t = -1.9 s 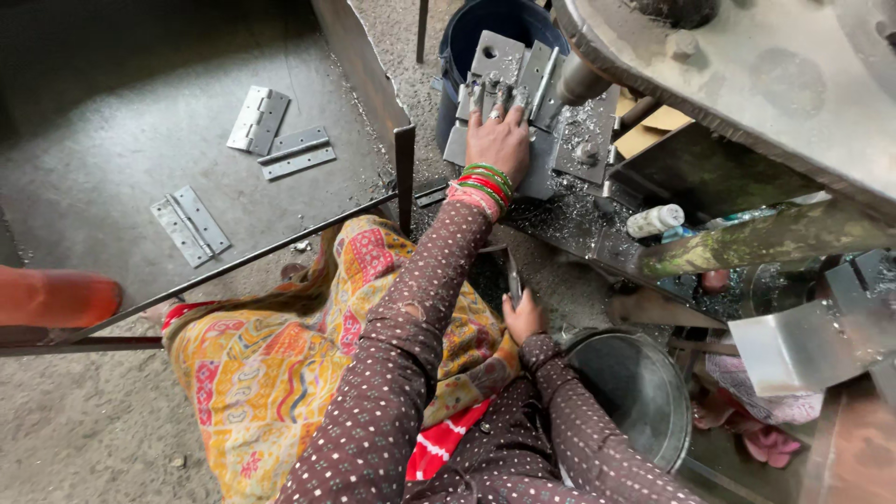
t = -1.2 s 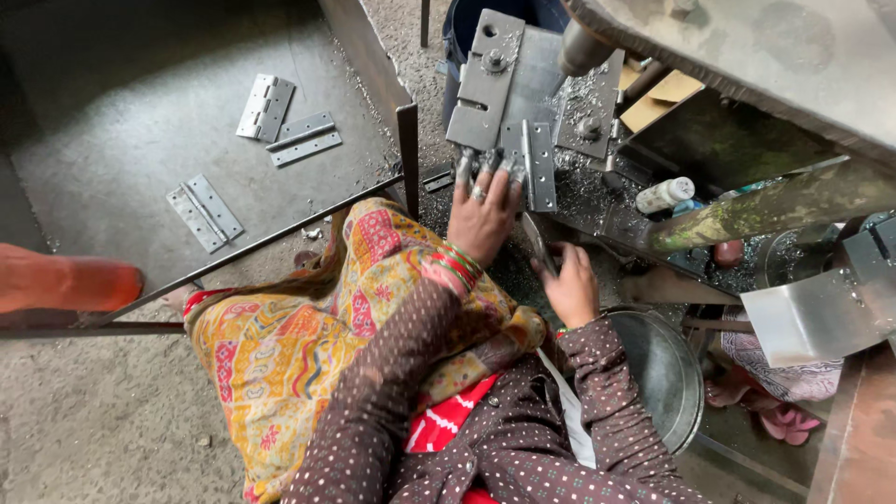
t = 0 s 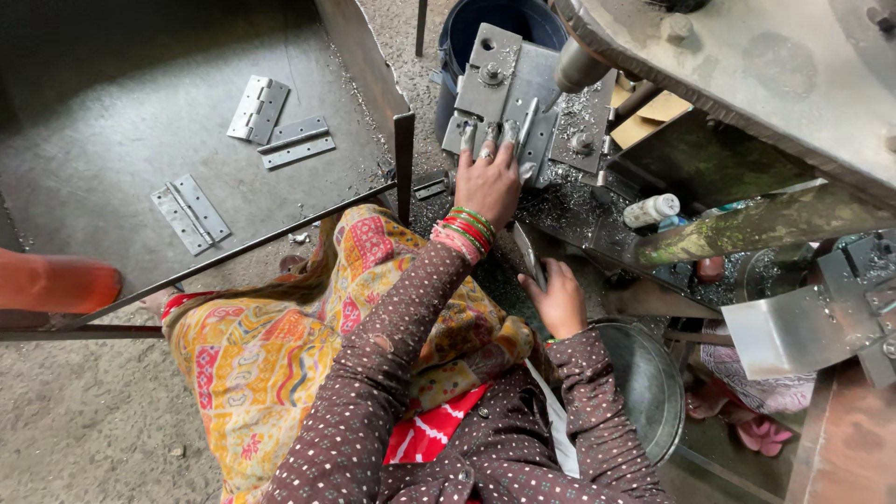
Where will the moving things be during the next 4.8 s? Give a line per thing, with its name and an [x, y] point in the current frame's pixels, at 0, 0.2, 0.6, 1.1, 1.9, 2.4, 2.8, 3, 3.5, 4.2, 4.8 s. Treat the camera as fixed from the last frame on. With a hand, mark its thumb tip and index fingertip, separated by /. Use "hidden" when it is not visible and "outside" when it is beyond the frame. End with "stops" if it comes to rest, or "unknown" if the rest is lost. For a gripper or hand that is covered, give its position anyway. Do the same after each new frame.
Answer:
steel butt hinge: [525, 136] [523, 134] [523, 136] [527, 130] [525, 118] [534, 92] [539, 79] [542, 72] [523, 73] stops
metal drill press lever handle: [529, 258] [521, 267] [520, 266] [514, 266] [523, 271] [515, 270] [512, 272] [518, 267] [537, 265] stops
left hand: [516, 174]/[510, 154] [510, 174]/[508, 154] [511, 172]/[508, 156] [511, 175]/[509, 158] [512, 161]/[510, 150] [517, 151]/[516, 141] [519, 127]/[518, 121] [523, 138]/[521, 136] [277, 191]/[250, 161] [206, 208]/[194, 192] [222, 193]/[205, 186]
right hand: [524, 278]/[545, 265] [512, 285]/[532, 273] [514, 286]/[529, 282] [505, 283]/[518, 282] [513, 293]/[533, 296] [508, 285]/[525, 287] [507, 285]/[525, 282] [508, 284]/[527, 277] [525, 290]/[536, 291] [518, 285]/[528, 286] [524, 282]/[535, 284]

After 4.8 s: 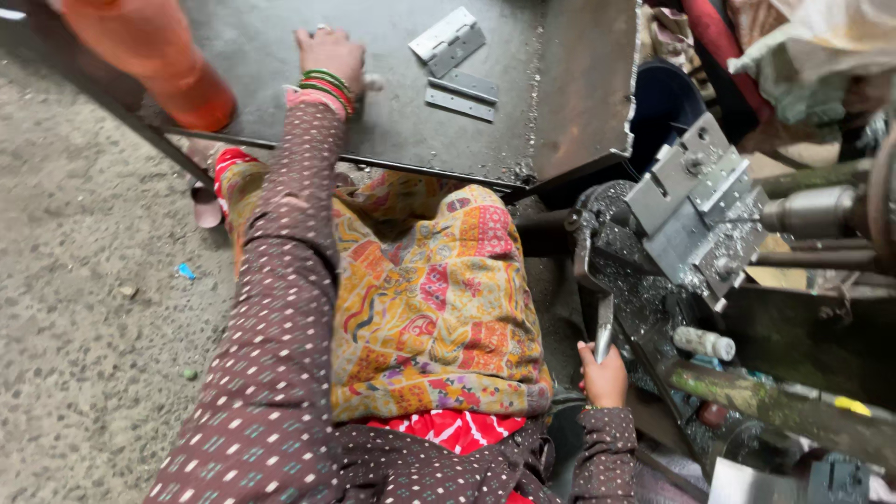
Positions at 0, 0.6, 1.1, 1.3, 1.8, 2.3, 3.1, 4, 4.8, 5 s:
steel butt hinge: [340, 67] [461, 108] [707, 257] [709, 259] [701, 232] [718, 213] [730, 204] [736, 199] [686, 217] [675, 214]
metal drill press lever handle: [603, 330] [589, 323] [580, 319] [580, 320] [545, 307] [567, 316] [551, 310] [573, 321] [593, 320] [590, 321]
left hand: [365, 81]/[352, 62] [444, 78]/[433, 62] [657, 237]/[650, 210] [648, 270]/[659, 240] [643, 253]/[652, 235] [664, 232]/[667, 218] [666, 228]/[671, 216] [667, 219]/[666, 216] [689, 247]/[700, 234] [659, 234]/[664, 200]
right hand: [581, 343]/[586, 350] [568, 335]/[574, 343] [560, 332]/[567, 338] [561, 335]/[568, 341] [534, 319]/[546, 325] [553, 328]/[561, 335] [538, 320]/[551, 326] [554, 335]/[564, 345] [573, 334]/[580, 341] [570, 334]/[578, 340]

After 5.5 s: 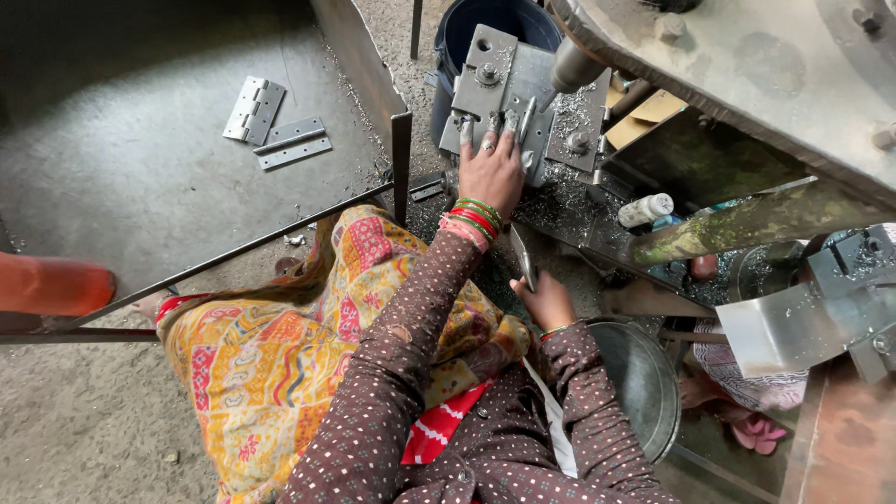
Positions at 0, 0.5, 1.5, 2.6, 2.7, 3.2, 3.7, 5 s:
steel butt hinge: [522, 134] [524, 137] [526, 118] [528, 90] [530, 92] [535, 77] [537, 68] [537, 68]
steel butt hinge: [293, 143] [293, 143] [293, 143] [293, 143] [293, 143] [293, 143] [293, 143] [275, 198]
metal drill press lever handle: [522, 259] [523, 262] [509, 273] [518, 258] [509, 264] [523, 261] [525, 263] [540, 251]
left hand: [515, 160]/[512, 141] [516, 161]/[510, 149] [516, 155]/[511, 143] [513, 141]/[513, 130] [513, 142]/[514, 130] [516, 125]/[516, 115] [474, 162]/[477, 132] [247, 169]/[239, 156]

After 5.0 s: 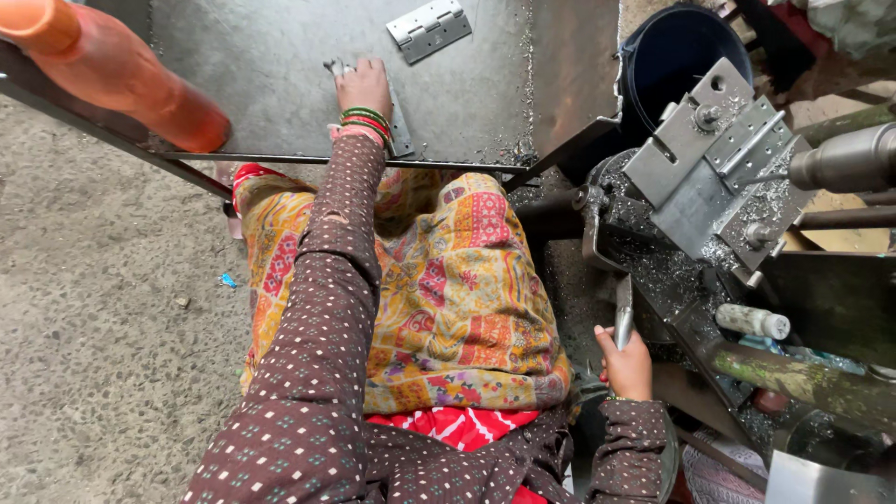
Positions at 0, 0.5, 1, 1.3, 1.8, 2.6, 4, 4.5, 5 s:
steel butt hinge: [392, 123] [404, 132] [607, 117] [621, 137] [690, 211] [708, 206] [722, 177] [730, 166] [740, 150]
metal drill press lever handle: [623, 315] [620, 315] [619, 313] [612, 314] [607, 306] [577, 303] [570, 298] [567, 303] [581, 305]
left hand: [378, 77]/[376, 59] [415, 117]/[412, 107] [563, 86]/[559, 70] [575, 118]/[573, 102] [650, 240]/[654, 188] [674, 236]/[673, 209] [665, 213]/[669, 196] [680, 199]/[682, 184] [685, 180]/[686, 170]
right hand: [598, 329]/[604, 337] [596, 329]/[601, 337] [594, 329]/[600, 338] [589, 329]/[596, 335] [584, 323]/[601, 331] [558, 314]/[568, 323] [550, 309]/[559, 316] [557, 315]/[568, 322] [565, 321]/[575, 334]

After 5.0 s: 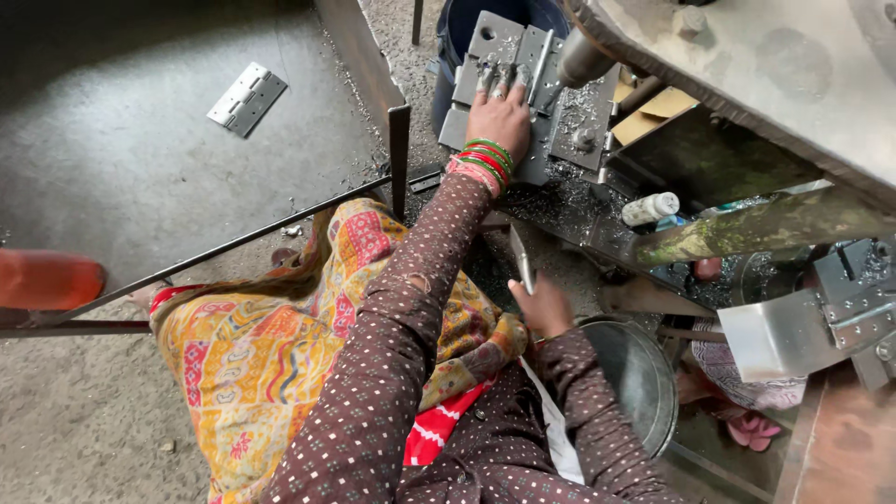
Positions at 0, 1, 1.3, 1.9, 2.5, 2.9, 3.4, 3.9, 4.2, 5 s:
steel butt hinge: [539, 69] [540, 176] [507, 141] [483, 114] [530, 130] [531, 130] [531, 130] [531, 104] [536, 85] [545, 58]
left hand: [521, 115]/[521, 106] [528, 204]/[530, 186] [512, 143]/[500, 130] [492, 129]/[497, 95] [523, 168]/[516, 149] [524, 176]/[515, 153] [513, 162]/[513, 146] [514, 153]/[513, 141] [519, 136]/[518, 127] [524, 113]/[525, 103]
right hand: [514, 284]/[532, 290] [524, 274]/[544, 273] [521, 276]/[539, 280] [520, 276]/[539, 278] [518, 278]/[538, 277] [517, 276]/[531, 276] [516, 281]/[534, 282] [501, 282]/[517, 279] [516, 283]/[535, 284] [506, 280]/[525, 281]

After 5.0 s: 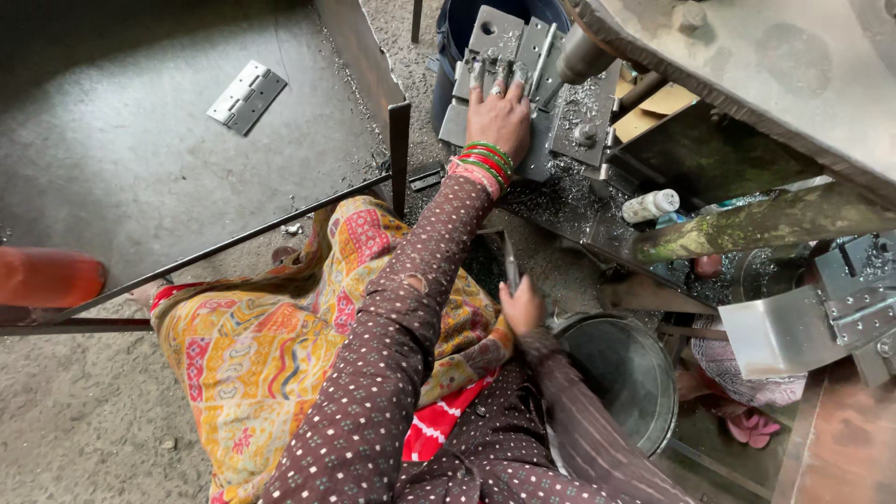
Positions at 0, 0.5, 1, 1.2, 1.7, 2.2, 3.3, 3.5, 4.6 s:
steel butt hinge: [246, 97] [246, 97] [254, 90] [249, 95] [262, 159] [272, 183] [523, 149] [523, 146] [528, 130]
metal drill press lever handle: [510, 265] [538, 265] [543, 253] [543, 249] [545, 249] [543, 252] [526, 250] [525, 249] [522, 258]
left hand: [520, 114]/[520, 104] [394, 147]/[387, 117] [254, 109]/[254, 89] [259, 129]/[264, 118] [283, 161]/[265, 125] [281, 172]/[266, 149] [519, 195]/[526, 158] [509, 186]/[509, 159] [518, 175]/[513, 155]
right hand: [502, 281]/[521, 282] [520, 285]/[533, 290] [528, 274]/[540, 280] [528, 272]/[540, 278] [530, 272]/[542, 277] [526, 274]/[539, 280] [514, 274]/[530, 278] [511, 275]/[527, 277] [508, 280]/[523, 281]

